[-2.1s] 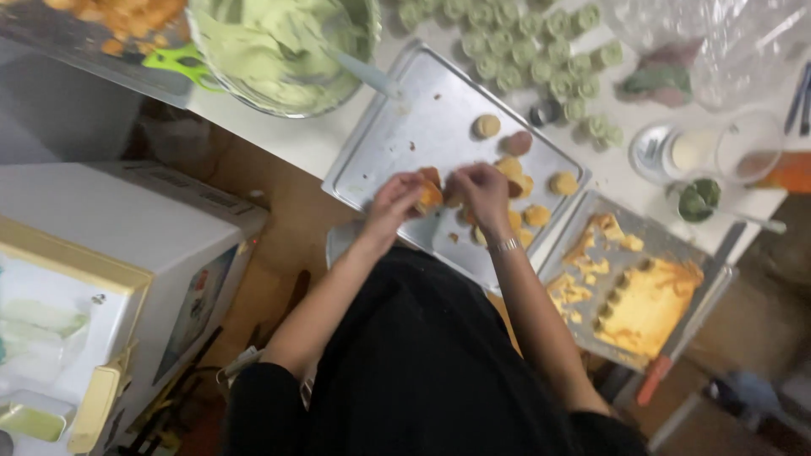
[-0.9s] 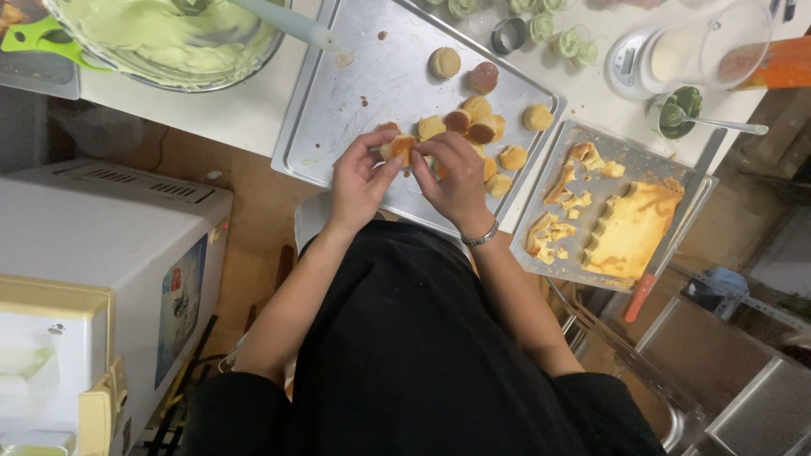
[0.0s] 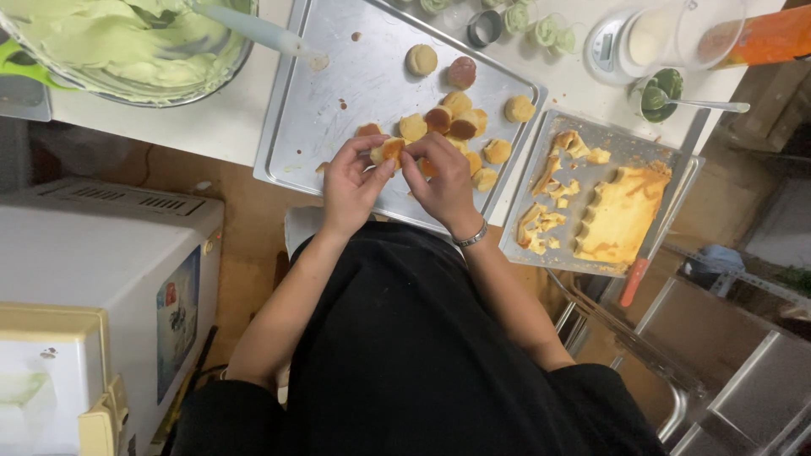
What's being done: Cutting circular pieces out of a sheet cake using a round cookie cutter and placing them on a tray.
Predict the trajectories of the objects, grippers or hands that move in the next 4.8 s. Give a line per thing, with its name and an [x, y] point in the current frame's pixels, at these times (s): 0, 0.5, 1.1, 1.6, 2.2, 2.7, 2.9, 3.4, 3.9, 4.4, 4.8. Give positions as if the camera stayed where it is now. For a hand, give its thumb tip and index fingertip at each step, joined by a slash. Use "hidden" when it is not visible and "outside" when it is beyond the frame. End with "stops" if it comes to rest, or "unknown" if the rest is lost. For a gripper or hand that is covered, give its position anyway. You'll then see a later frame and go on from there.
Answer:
round metal cookie cutter: [484, 28] [484, 28] [484, 28] [484, 28] [484, 28] [484, 28] [484, 28] [506, 70] [570, 226] [631, 209] [619, 203]
cake round with torn crust: [388, 152] [390, 155] [320, 105] [325, 88] stops
brown-topped cake round: [367, 132] [367, 132] [367, 132] [367, 132] [367, 132] [398, 144] [418, 143] [485, 141] stops
left hand: [390, 163]/[382, 140] [385, 159]/[385, 140] [332, 105]/[326, 89] [431, 129]/[434, 121] [436, 185]/[428, 176] [433, 168]/[428, 134] [481, 135]/[486, 108] [587, 95]/[574, 98] [585, 233]/[585, 228] [567, 219]/[561, 206] [572, 220]/[565, 208]
right hand: [404, 157]/[408, 155] [423, 140]/[427, 140] [474, 136]/[478, 126] [631, 205]/[627, 207] [670, 190]/[678, 173] [617, 217]/[623, 205] [607, 221]/[611, 209] [613, 225]/[623, 210] [631, 240]/[657, 224] [675, 222]/[702, 204] [659, 221]/[684, 201]

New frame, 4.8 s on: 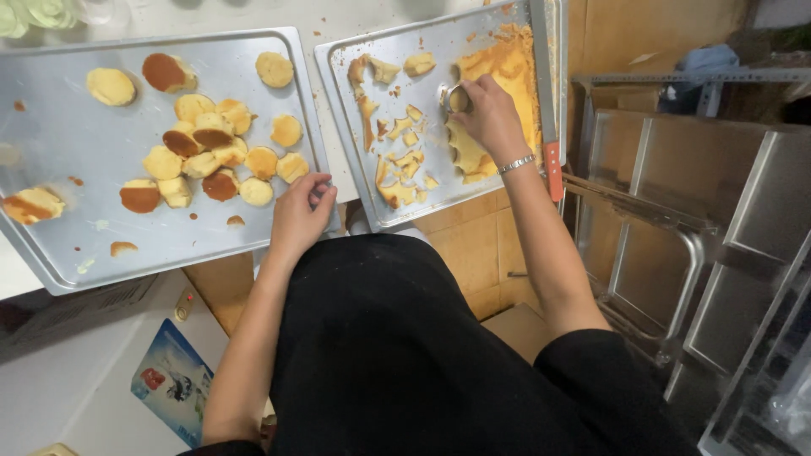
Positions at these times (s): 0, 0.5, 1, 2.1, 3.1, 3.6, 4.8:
round metal cookie cutter: [454, 98] [458, 94] [465, 115] [475, 70] [506, 105] [479, 103] [442, 171]
cake round: hidden hidden [398, 148] [240, 152] [236, 177] stops
cake round: hidden hidden hidden hidden hidden [375, 163] [209, 161]
cake round: hidden hidden hidden hidden hidden [488, 104] [438, 184]
left hand: [334, 192]/[327, 180] [360, 177]/[358, 168] [418, 149]/[417, 135] [257, 137]/[240, 123] [437, 171]/[440, 144] [384, 169]/[376, 148] [435, 170]/[441, 164]
right hand: [453, 119]/[461, 82] [449, 100]/[465, 89] [472, 124]/[491, 104] [470, 76]/[486, 71] [503, 120]/[525, 90] [478, 119]/[491, 88] [463, 179]/[469, 160]

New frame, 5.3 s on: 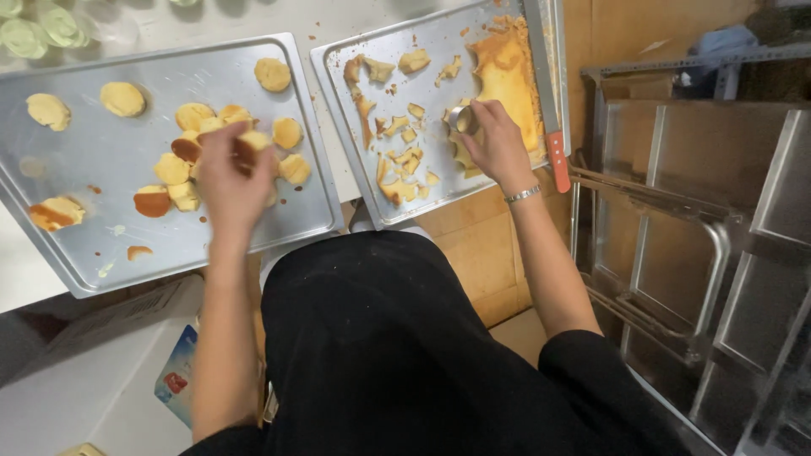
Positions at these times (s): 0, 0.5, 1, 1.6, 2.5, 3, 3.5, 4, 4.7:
round metal cookie cutter: [461, 119] [458, 117] [458, 138] [476, 141] [454, 150] [486, 161] [474, 156] [478, 149] [422, 145]
cake round: [253, 142] [161, 153] [98, 148] stops
cake round: hidden [460, 114] [446, 137] [250, 154] [212, 165] [212, 165] hidden hidden hidden
cake round: hidden hidden hidden hidden [443, 149] [304, 150] [246, 165] [210, 192] hidden
left hand: [270, 152]/[248, 129] [176, 161]/[150, 143] [437, 166]/[420, 121] [261, 162]/[242, 143] [430, 166]/[422, 139] [322, 162]/[304, 134] [263, 176]/[243, 149] [409, 177]/[404, 161] [425, 171]/[411, 129]
right hand: [461, 137]/[472, 102] [452, 129]/[469, 100] [478, 134]/[458, 132] [477, 159]/[486, 125] [468, 150]/[463, 148] [486, 178]/[496, 148] [471, 172]/[481, 144] [489, 144]/[488, 158] [435, 148]/[428, 144]

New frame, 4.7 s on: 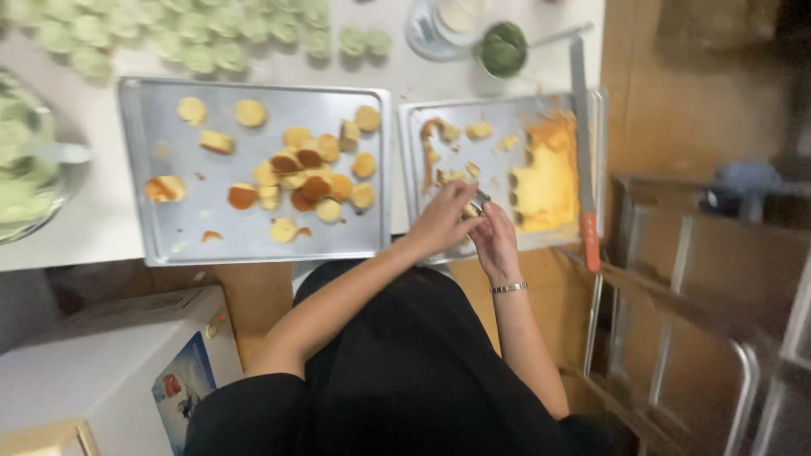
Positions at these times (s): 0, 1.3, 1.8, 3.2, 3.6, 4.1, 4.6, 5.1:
round metal cookie cutter: [479, 201] [411, 143] [336, 152] [276, 163] [264, 160] [282, 145] [541, 203] [537, 225]
cake round: [470, 209] [397, 143] [319, 147] hidden hidden hidden hidden hidden
left hand: [480, 221]/[477, 184] [398, 154]/[393, 126] [310, 171]/[306, 149] [250, 180]/[242, 168] [235, 192]/[235, 188] [190, 187]/[207, 193] [420, 168]/[429, 162] [433, 200]/[434, 190]
right hand: [490, 207]/[485, 202] [426, 146]/[413, 139] [352, 155]/[337, 149] [287, 163]/[285, 155] [267, 168]/[289, 151] [287, 154]/[299, 138] [540, 209]/[564, 201] [530, 239]/[547, 217]

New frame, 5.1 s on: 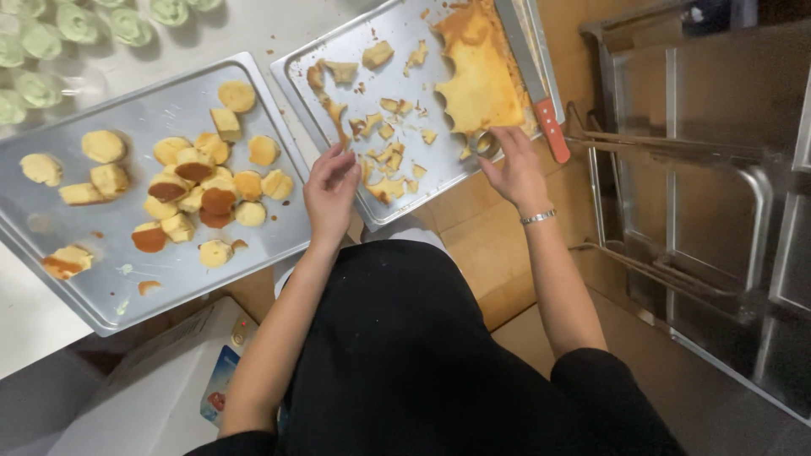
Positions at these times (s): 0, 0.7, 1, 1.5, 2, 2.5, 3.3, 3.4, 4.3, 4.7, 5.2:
round metal cookie cutter: [484, 143] [479, 137] [467, 146] [458, 150] [467, 124] [463, 124] [448, 137] [469, 113] [455, 98] [463, 107] [423, 129]
cake round: hidden [478, 137] [468, 146] [431, 143] [227, 183] [195, 183] stops
cake round: hidden hidden hidden hidden hidden [462, 126] [405, 142] [397, 146] [388, 142] [329, 144] [222, 154]
cake round: hidden hidden hidden hidden hidden hidden hidden hidden [456, 98] [447, 106] [407, 129]
left hand: [356, 169]/[352, 156] [367, 168]/[366, 159] [389, 169]/[389, 162] [437, 155]/[434, 133] [234, 189]/[210, 174] [199, 194]/[168, 182] [416, 139]/[419, 133] [414, 147]/[406, 133] [400, 146]/[389, 128] [340, 142]/[327, 118] [412, 152]/[394, 112]
right hand: [482, 160]/[491, 129] [474, 153]/[479, 123] [458, 152]/[476, 140] [472, 153]/[455, 150] [469, 144]/[471, 108] [468, 142]/[467, 109] [452, 144]/[453, 144] [461, 127]/[482, 107] [450, 116]/[459, 83] [468, 106]/[476, 98] [443, 128]/[429, 120]

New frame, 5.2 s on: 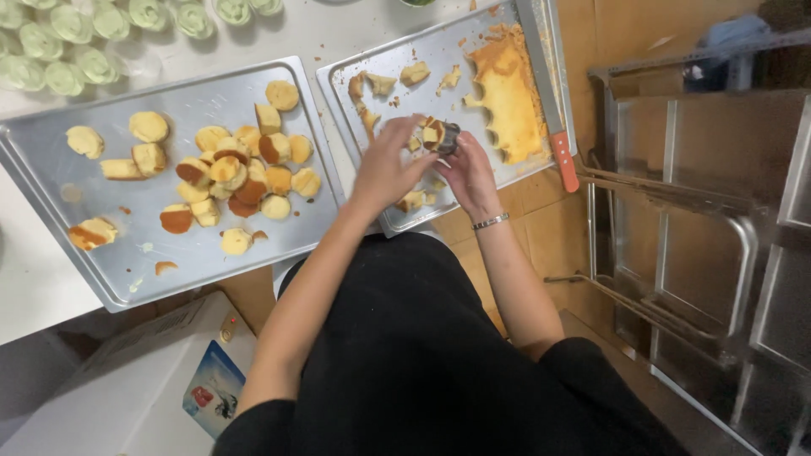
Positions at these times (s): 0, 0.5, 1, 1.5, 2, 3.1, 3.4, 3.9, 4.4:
round metal cookie cutter: [444, 138] [452, 144] [498, 63] [490, 56] [483, 53] [513, 68] [508, 63] [506, 57] [525, 81]
cake round: [431, 134] [427, 141] [287, 162] [233, 151] [173, 146] stops
cake round: hidden hidden hidden [491, 56] [484, 53] [421, 145] [414, 146] [425, 141] [433, 107]
left hand: [434, 157]/[421, 117] [449, 147]/[436, 123] [305, 157]/[281, 143] [244, 152]/[220, 139] [257, 149]/[236, 133] [418, 120]/[427, 124] [413, 116]/[425, 128] [432, 102]/[440, 102] [454, 106]/[444, 93]
right hand: [463, 139]/[450, 131] [467, 148]/[452, 149] [494, 82]/[502, 46] [483, 75]/[494, 41] [470, 65]/[494, 49] [506, 84]/[527, 48] [499, 79]/[514, 49] [491, 64]/[511, 56] [547, 77]/[522, 71]

